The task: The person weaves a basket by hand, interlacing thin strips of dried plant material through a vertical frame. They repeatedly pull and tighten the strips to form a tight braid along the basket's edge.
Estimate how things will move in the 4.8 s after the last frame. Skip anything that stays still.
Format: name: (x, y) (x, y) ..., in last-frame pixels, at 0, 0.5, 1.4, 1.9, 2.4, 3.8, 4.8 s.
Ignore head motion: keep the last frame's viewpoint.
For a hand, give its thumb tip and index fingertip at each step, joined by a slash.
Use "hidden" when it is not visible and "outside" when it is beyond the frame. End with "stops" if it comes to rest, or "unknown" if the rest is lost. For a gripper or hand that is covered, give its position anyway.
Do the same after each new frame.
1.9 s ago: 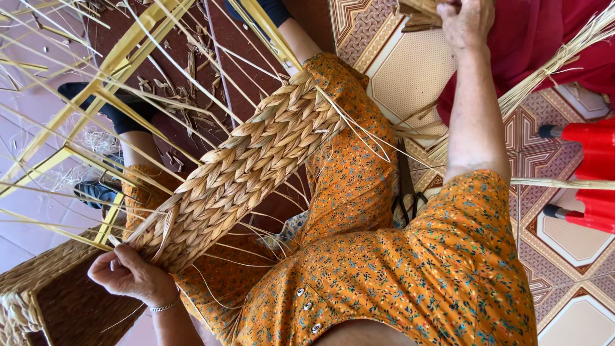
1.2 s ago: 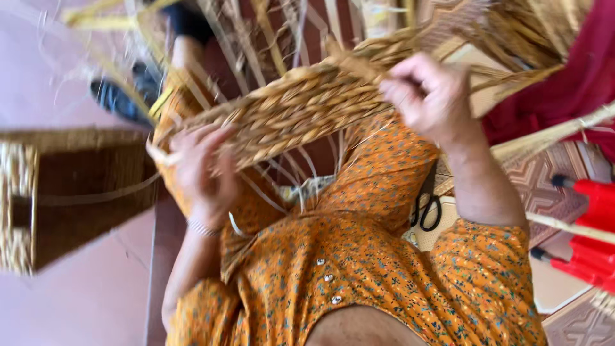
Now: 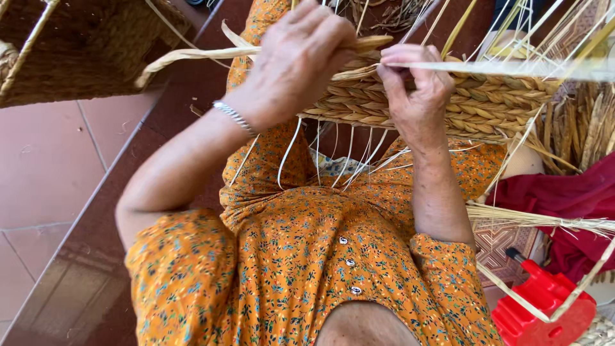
partly woven basket on yellow frame: (442, 96) (432, 96) (343, 99) (338, 105) (365, 112) (413, 102) (436, 106)
thick tan dried plant strand: (231, 53) (243, 37) (150, 70) (141, 87) (166, 102) (249, 91) (242, 24)
left hand: (337, 59)/(334, 51) (352, 62)/(351, 52) (200, 106)/(194, 111) (227, 74)/(208, 73) (296, 167)/(298, 138) (270, 122)/(268, 115) (315, 86)/(338, 58)
right hand: (378, 62)/(388, 62) (385, 52)/(389, 53) (250, 87)/(257, 94) (238, 106)/(239, 95) (255, 85)/(260, 90) (322, 72)/(311, 65) (363, 58)/(368, 50)

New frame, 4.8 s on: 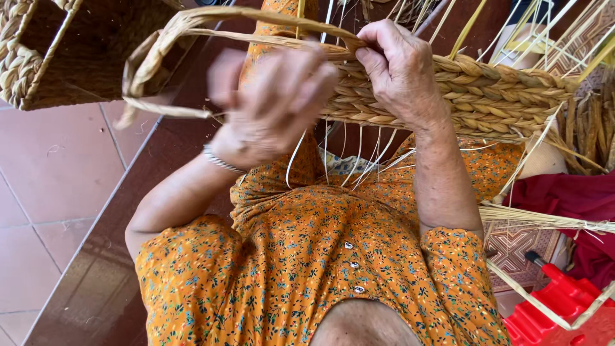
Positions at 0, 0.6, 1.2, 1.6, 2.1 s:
partly woven basket on yellow frame: (432, 96) (437, 96) (429, 98) (413, 105) (391, 114)
thick tan dried plant strand: (231, 13) (282, 45) (180, 89) (182, 94) (191, 134)
left hand: (304, 74)/(326, 44) (318, 44)/(310, 36) (284, 56)/(268, 48) (265, 71)/(267, 47) (258, 89)/(256, 66)
right hand: (356, 47)/(361, 39) (361, 33)/(362, 32) (337, 35)/(342, 41) (311, 37)/(314, 25) (349, 26)/(350, 21)

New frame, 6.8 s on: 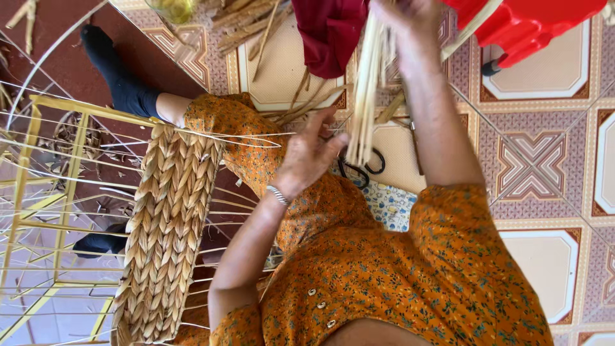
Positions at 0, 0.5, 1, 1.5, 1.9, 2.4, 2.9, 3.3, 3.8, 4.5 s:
partly woven basket on yellow frame: (171, 231) (171, 231) (171, 231) (171, 231) (171, 231) (171, 231) (171, 231) (171, 231) (171, 231) (96, 179)
tied bundle of thin pale strips: (370, 67) (366, 61) (366, 49) (358, 53) (378, 36) (409, 8) (381, 15) stops
single thin pale strip: hidden hidden hidden (309, 51) (276, 51) (256, 68) (251, 70) (206, 98) (148, 216) (163, 239)
left hand: (348, 137)/(336, 111) (365, 166)/(364, 153) (316, 57)/(313, 39) (225, 6)/(240, 16) (113, 18)/(139, 16) outside unknown
right hand: (376, 6)/outside (367, 57)/(354, 44) (393, 126)/(394, 116) (394, 122)/(397, 105) (411, 109)/(417, 91) (421, 79)/(443, 49) (281, 110)/(273, 103) (245, 133)/(242, 125) (127, 200)/(118, 196) (94, 177)/(79, 176)

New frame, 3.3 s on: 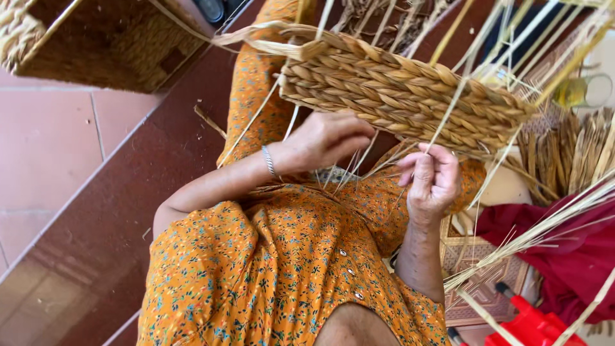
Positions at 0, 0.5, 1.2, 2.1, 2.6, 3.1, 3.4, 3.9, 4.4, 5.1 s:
partly woven basket on yellow frame: (404, 94) (404, 94) (372, 83) (394, 88) (397, 84) (376, 79) (385, 79) (386, 77) (418, 71) (418, 71)
single thin pale strip: (446, 117) (286, 128) (257, 150) (268, 99) (271, 103) (282, 104) (272, 105) (260, 116) (253, 63) (158, 56)
left hand: (365, 144)/(371, 132) (264, 107)/(275, 106) (268, 70)/(268, 57) (287, 18)/(297, 20) (297, 20)/(300, 11) (284, 25)/(287, 13) (292, 19)/(293, 20) (261, 3)/(259, 18) outside outside
right hand: (420, 155)/(421, 148) (293, 102)/(298, 94) (283, 55)/(287, 45) (315, 4)/outside (283, 28)/(303, 33) outside outside (487, 19)/(494, 1) (506, 319)/(507, 308) outside/(530, 343)

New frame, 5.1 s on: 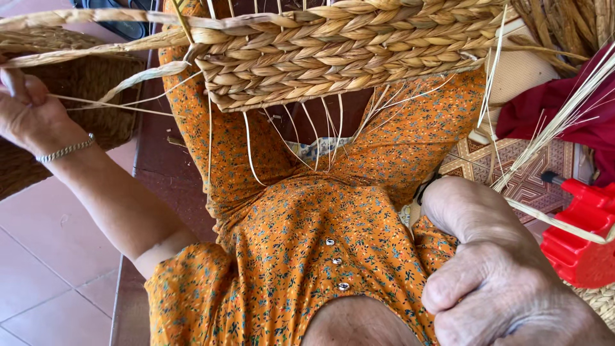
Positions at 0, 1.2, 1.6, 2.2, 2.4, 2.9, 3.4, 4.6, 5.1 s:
partly woven basket on yellow frame: (346, 53) (319, 66) (307, 73) (323, 79) (315, 86) (306, 83) (301, 68) (307, 76) (312, 70)
single thin pale strip: (106, 104) hidden hidden hidden (125, 129) (205, 120) (133, 109) (215, 140) (218, 153)
right hand: outside/(502, 334) (225, 74)/(221, 69) (218, 55)/(213, 54) (208, 71)/(178, 68) (192, 69)/(164, 67) (192, 59)/(184, 47) (162, 18)/(162, 3) (141, 19)/(150, 24) (198, 8)/(195, 3)

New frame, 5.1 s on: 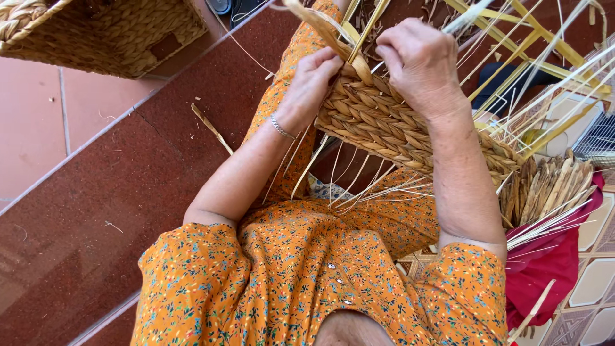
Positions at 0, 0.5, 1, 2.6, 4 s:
partly woven basket on yellow frame: (408, 127) (412, 125) (414, 128) (351, 109) (435, 107)
single thin pale strip: (296, 149) (295, 150) (297, 150) (248, 156) (301, 117)
left hand: (344, 59)/(353, 58) (344, 40)/(359, 51) (349, 46)/(359, 58) (244, 51)/(241, 38) (346, 47)/(360, 34)
right hand: (379, 41)/(380, 37) (378, 62)/(361, 46) (380, 56)/(374, 52) (477, 155)/(478, 151) (367, 37)/(374, 38)

